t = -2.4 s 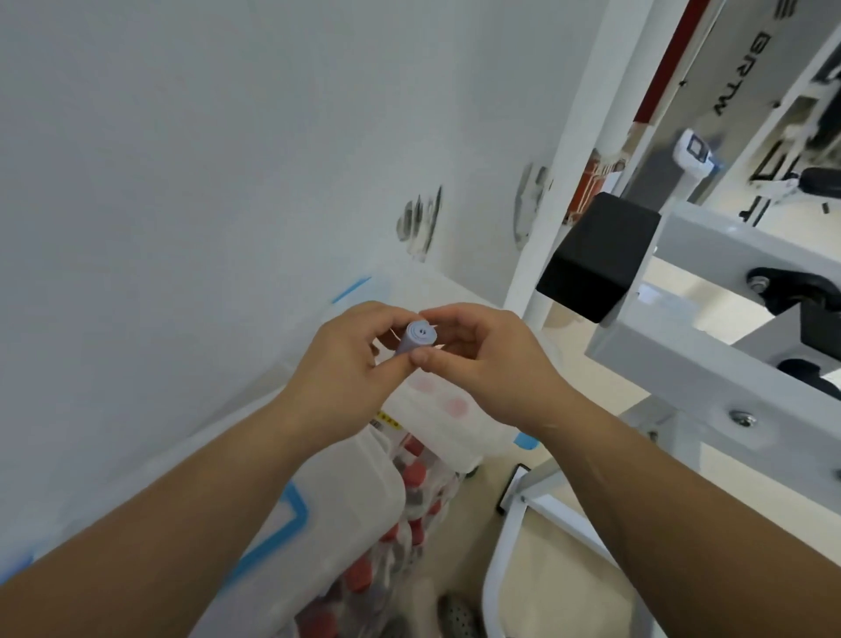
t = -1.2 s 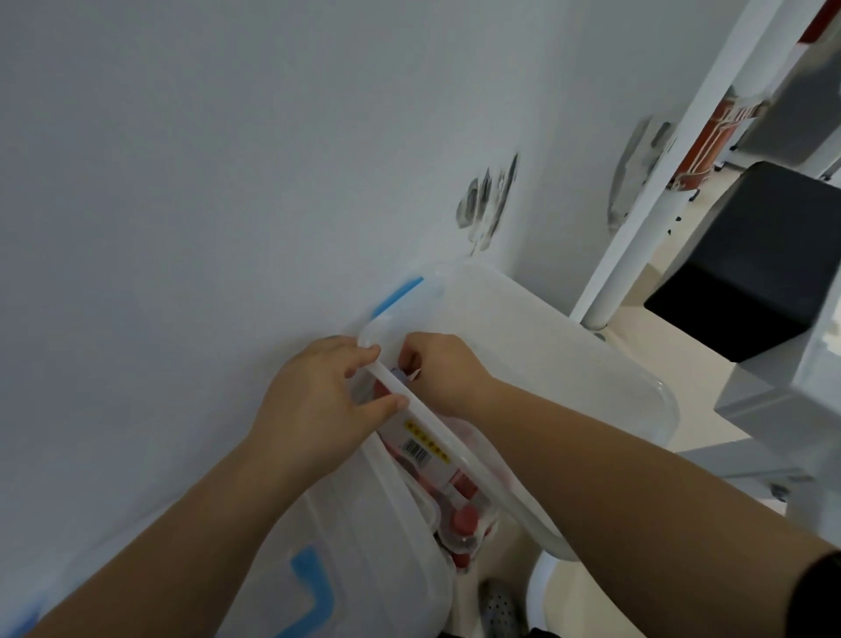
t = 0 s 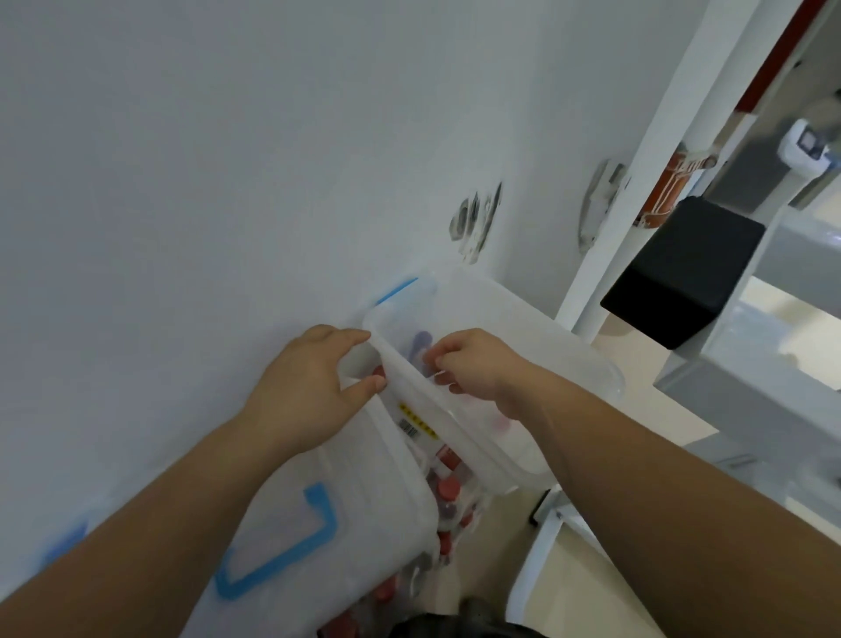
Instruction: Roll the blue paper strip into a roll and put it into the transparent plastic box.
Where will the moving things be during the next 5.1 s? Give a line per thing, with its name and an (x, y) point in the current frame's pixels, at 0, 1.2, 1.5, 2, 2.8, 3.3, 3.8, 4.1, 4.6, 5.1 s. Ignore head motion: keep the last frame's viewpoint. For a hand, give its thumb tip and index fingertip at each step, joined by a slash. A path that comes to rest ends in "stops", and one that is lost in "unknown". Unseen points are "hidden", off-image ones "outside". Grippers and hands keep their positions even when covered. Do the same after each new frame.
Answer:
blue paper strip: hidden (446, 363) (441, 362) (451, 377) (521, 502) outside outside outside outside outside
left hand: (382, 374)/(368, 328) (393, 369)/(390, 323) (414, 365)/(414, 348) (419, 362)/(415, 347) (484, 429)/(492, 441) (530, 612)/(535, 630) outside (538, 622)/(582, 635) outside (554, 607)/(581, 617)
right hand: (443, 363)/(427, 367) (468, 348)/(460, 334) (454, 385)/(440, 342) (451, 374)/(445, 353) (525, 484)/(509, 467) (577, 629)/outside outside (600, 635)/(583, 629) (598, 637)/(600, 597) (603, 616)/(612, 611)

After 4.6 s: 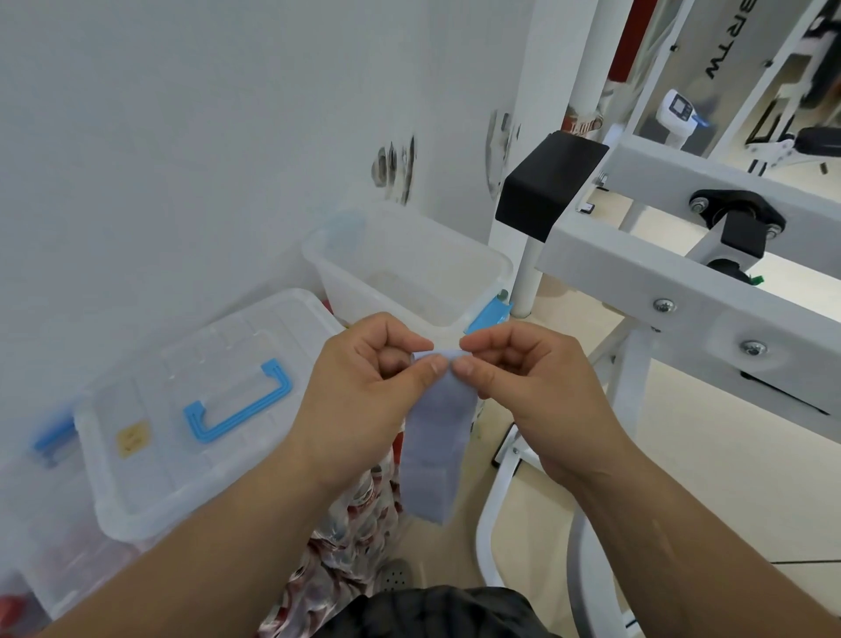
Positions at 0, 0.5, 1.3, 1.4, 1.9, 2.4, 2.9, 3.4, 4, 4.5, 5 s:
blue paper strip: (438, 428) (441, 402) (458, 381) (457, 387) (451, 371) (465, 404) (471, 374) (486, 376) (492, 397) (487, 381) (488, 380)
left hand: (444, 351)/(431, 356) (430, 349)/(439, 336) (452, 365)/(457, 324) (448, 360)/(453, 318) (455, 348)/(460, 338) (446, 343)/(452, 327) (453, 355)/(463, 338) (480, 354)/(486, 326) (469, 360)/(483, 336) (474, 347)/(492, 345) (481, 359)/(488, 328)
right hand: (459, 361)/(461, 342) (462, 350)/(463, 339) (478, 333)/(479, 321) (473, 342)/(475, 316) (461, 360)/(457, 347) (480, 350)/(482, 337) (477, 355)/(477, 322) (494, 350)/(496, 323) (495, 353)/(492, 323) (499, 349)/(492, 341) (507, 345)/(506, 320)

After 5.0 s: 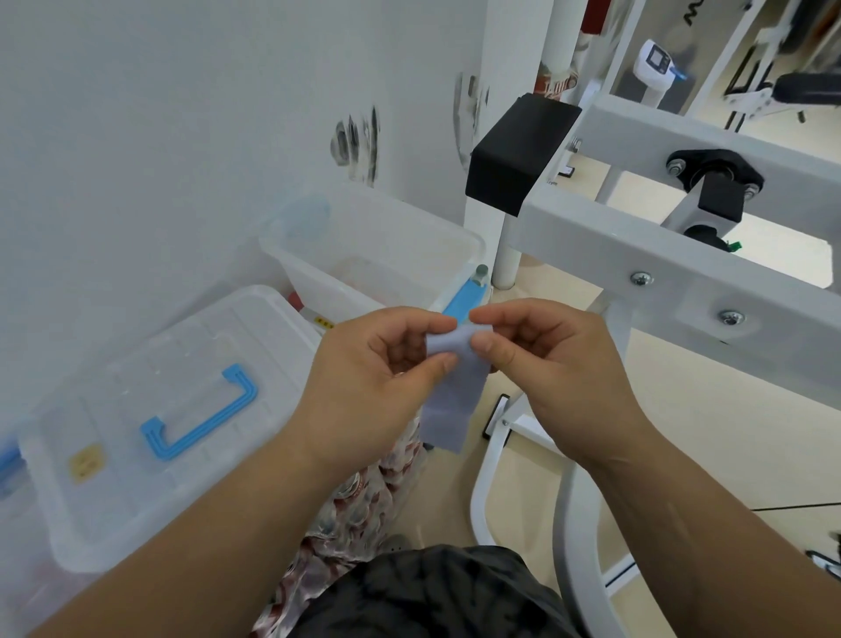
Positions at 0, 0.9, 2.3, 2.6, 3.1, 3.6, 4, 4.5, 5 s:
blue paper strip: (456, 379) (452, 364) (462, 350) (467, 366) (462, 354) (466, 333) (460, 354) (458, 348) (458, 334)
left hand: (448, 357)/(453, 324) (442, 344)/(449, 315) (453, 346)/(462, 310) (455, 329)/(468, 313) (445, 316)/(448, 306) (448, 333)/(458, 325) (450, 341)/(454, 314) (451, 338)/(453, 313) (458, 333)/(454, 310)
right hand: (475, 340)/(472, 314) (470, 352)/(465, 317) (478, 329)/(475, 314) (479, 334)/(473, 310) (476, 342)/(478, 304) (481, 329)/(479, 317) (481, 322)/(471, 317) (481, 325)/(474, 313) (475, 332)/(467, 321)

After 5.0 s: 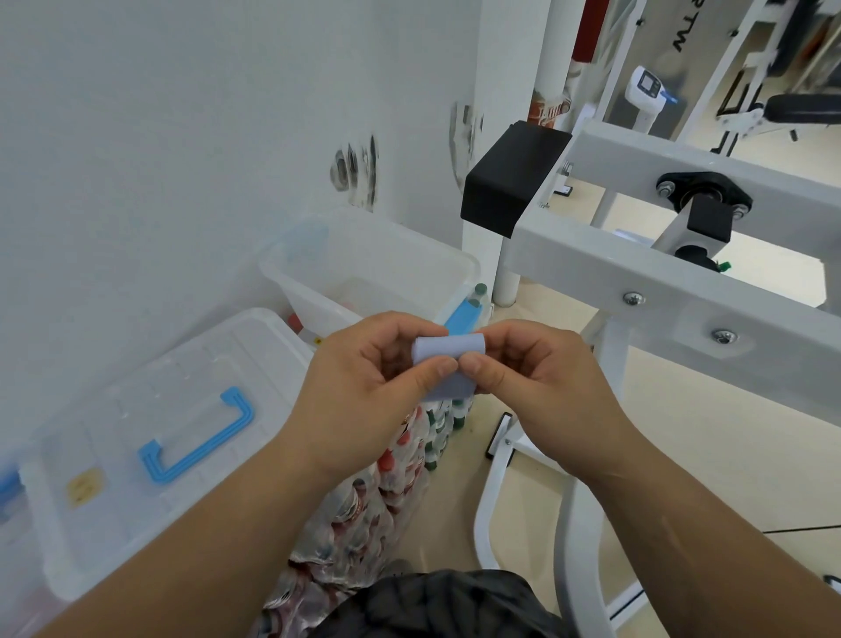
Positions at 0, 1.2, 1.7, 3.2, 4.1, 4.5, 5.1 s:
blue paper strip: (448, 357) (431, 354) (289, 275) (305, 303) (303, 302) (311, 303) hidden
left hand: (447, 356)/(444, 333) (445, 350)/(422, 350) (289, 279)/(300, 260) (289, 279)/(287, 275) (291, 278)/(286, 274) (290, 280)/(286, 264) (209, 301)/(204, 282)
right hand: (464, 355)/(458, 343) (465, 323)/(436, 361) (310, 281)/(300, 269) (304, 312)/(309, 303) (304, 308)/(317, 302) (329, 301)/(326, 307) (239, 227)/(245, 220)

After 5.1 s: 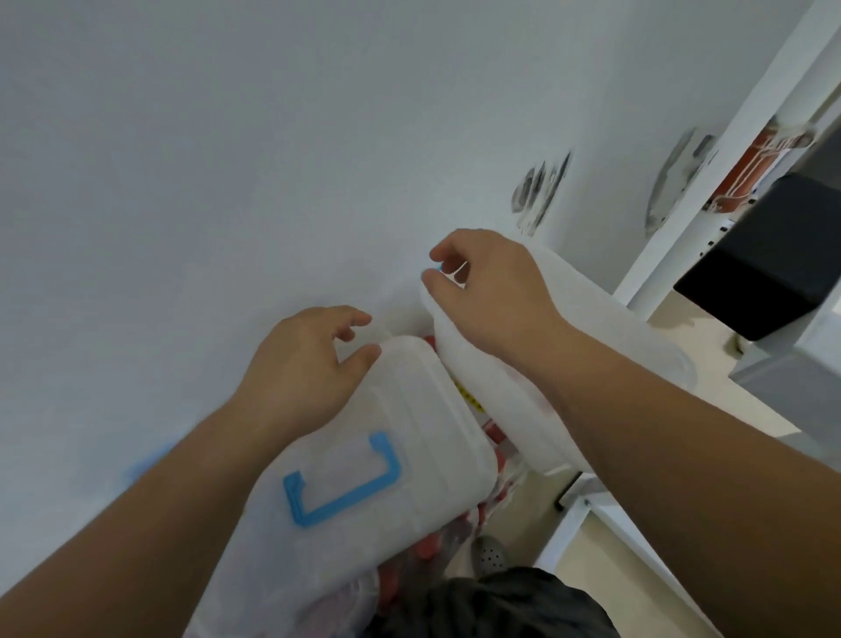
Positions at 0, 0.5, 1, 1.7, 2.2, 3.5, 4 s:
transparent plastic box with blue latches: (552, 358) (565, 398) stops
translucent box lid with blue handle: (342, 471) (340, 464) (348, 466) (541, 328) (546, 343) (563, 344) (561, 344)
left hand: (375, 341)/(370, 312) (335, 483)/(307, 397) (328, 517)/(301, 410) (438, 317)/(408, 254) (477, 291)/(469, 247) (498, 294)/(456, 262) (500, 296)/(468, 277)
right hand: (429, 267)/(434, 254) (383, 426)/(408, 374) (454, 413)/(441, 389) (709, 345)/(694, 314) (661, 393)/(708, 366) (671, 408)/(685, 393) (661, 406)/(709, 387)

